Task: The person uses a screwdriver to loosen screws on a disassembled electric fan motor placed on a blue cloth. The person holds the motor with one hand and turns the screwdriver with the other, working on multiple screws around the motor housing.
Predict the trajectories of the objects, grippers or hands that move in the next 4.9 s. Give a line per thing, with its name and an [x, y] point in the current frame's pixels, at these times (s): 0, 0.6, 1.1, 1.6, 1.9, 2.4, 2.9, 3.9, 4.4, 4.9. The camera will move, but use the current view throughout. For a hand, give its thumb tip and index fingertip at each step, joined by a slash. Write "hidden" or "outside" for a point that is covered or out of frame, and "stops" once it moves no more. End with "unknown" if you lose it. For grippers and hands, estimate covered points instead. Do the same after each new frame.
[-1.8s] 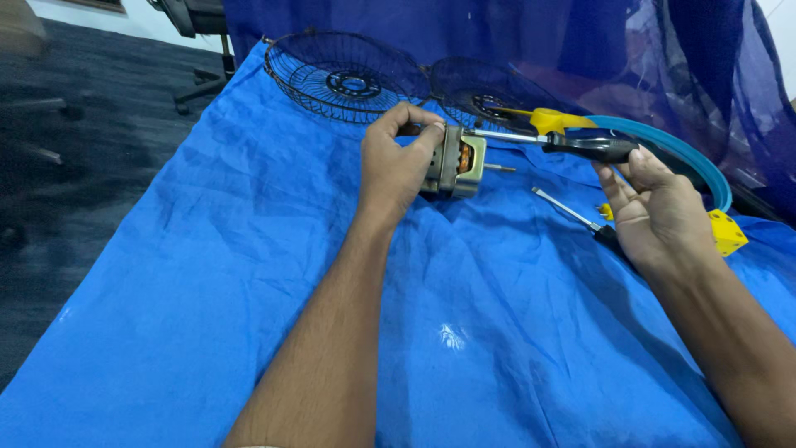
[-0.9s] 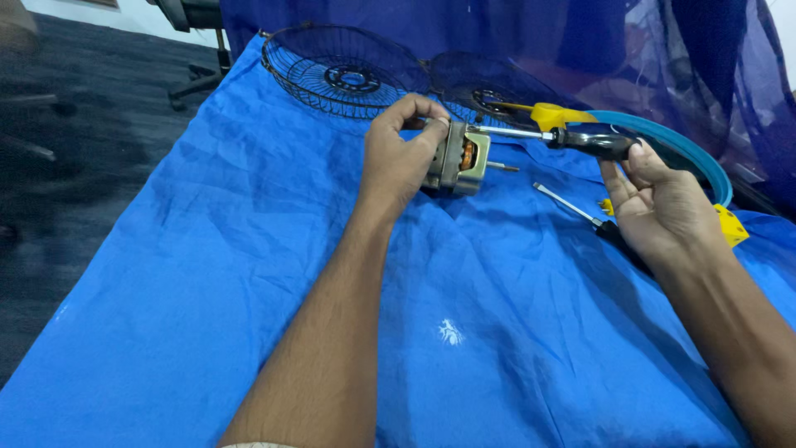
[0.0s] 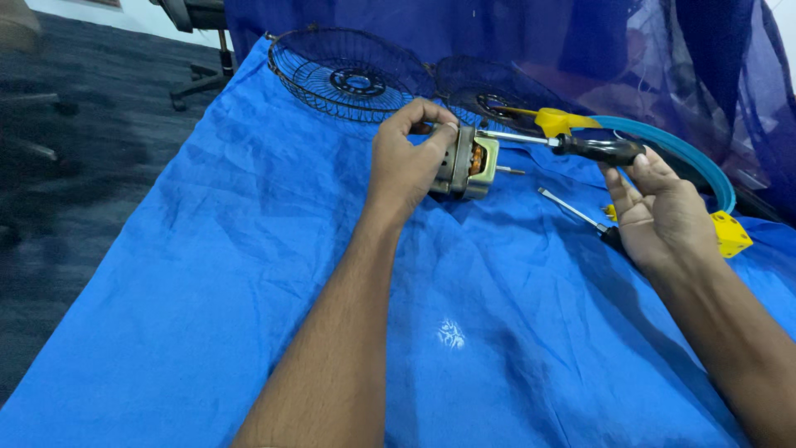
right hand: [645, 153]/[634, 141] [660, 154]/[648, 156] [669, 141]/[659, 148] [663, 140]/[647, 147] [661, 147]/[654, 146] [663, 142]/[652, 150] [657, 146]/[648, 144] [633, 163]/[628, 159] [642, 155]/[630, 151] [653, 150]/[643, 151]

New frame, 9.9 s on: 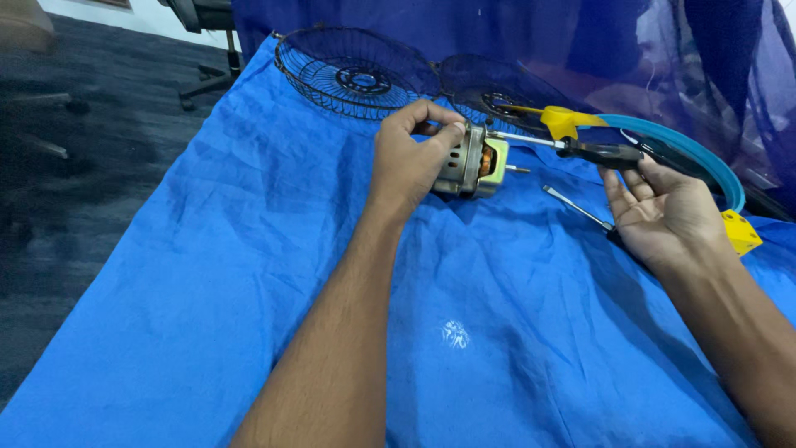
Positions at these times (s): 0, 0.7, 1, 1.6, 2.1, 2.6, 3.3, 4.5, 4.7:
black-handled screwdriver: [578, 149] [581, 149] [583, 153] [582, 173] [583, 163] [584, 170] [585, 168] [586, 173] [587, 178]
right hand: [649, 155]/[640, 151] [656, 148]/[644, 154] [668, 154]/[654, 158] [615, 161]/[613, 177] [632, 148]/[625, 173] [623, 156]/[605, 175] [635, 172]/[614, 173] [612, 186]/[593, 167] [612, 181]/[589, 173]

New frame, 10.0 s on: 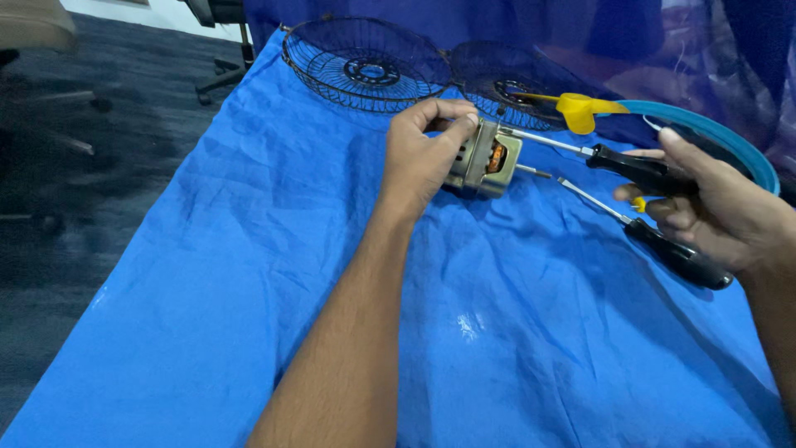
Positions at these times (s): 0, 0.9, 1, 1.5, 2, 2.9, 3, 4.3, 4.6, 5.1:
right hand: [655, 157]/[630, 150] [660, 165]/[652, 137] [657, 156]/[638, 151] [654, 170]/[640, 149] [652, 169]/[649, 142] [657, 150]/[628, 156] [664, 143]/[654, 141] [654, 169]/[633, 158] [659, 151]/[636, 150] [656, 150]/[634, 149]

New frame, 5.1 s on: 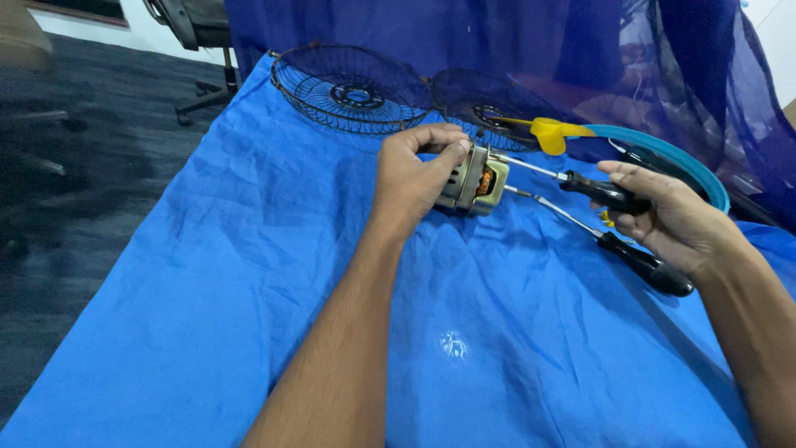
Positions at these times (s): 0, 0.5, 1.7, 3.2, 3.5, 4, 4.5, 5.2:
right hand: [621, 173]/[602, 172] [631, 157]/[611, 179] [626, 182]/[616, 163] [634, 171]/[613, 169] [623, 178]/[593, 189] [622, 162]/[587, 177] [634, 150]/[596, 174] [610, 169]/[581, 187]

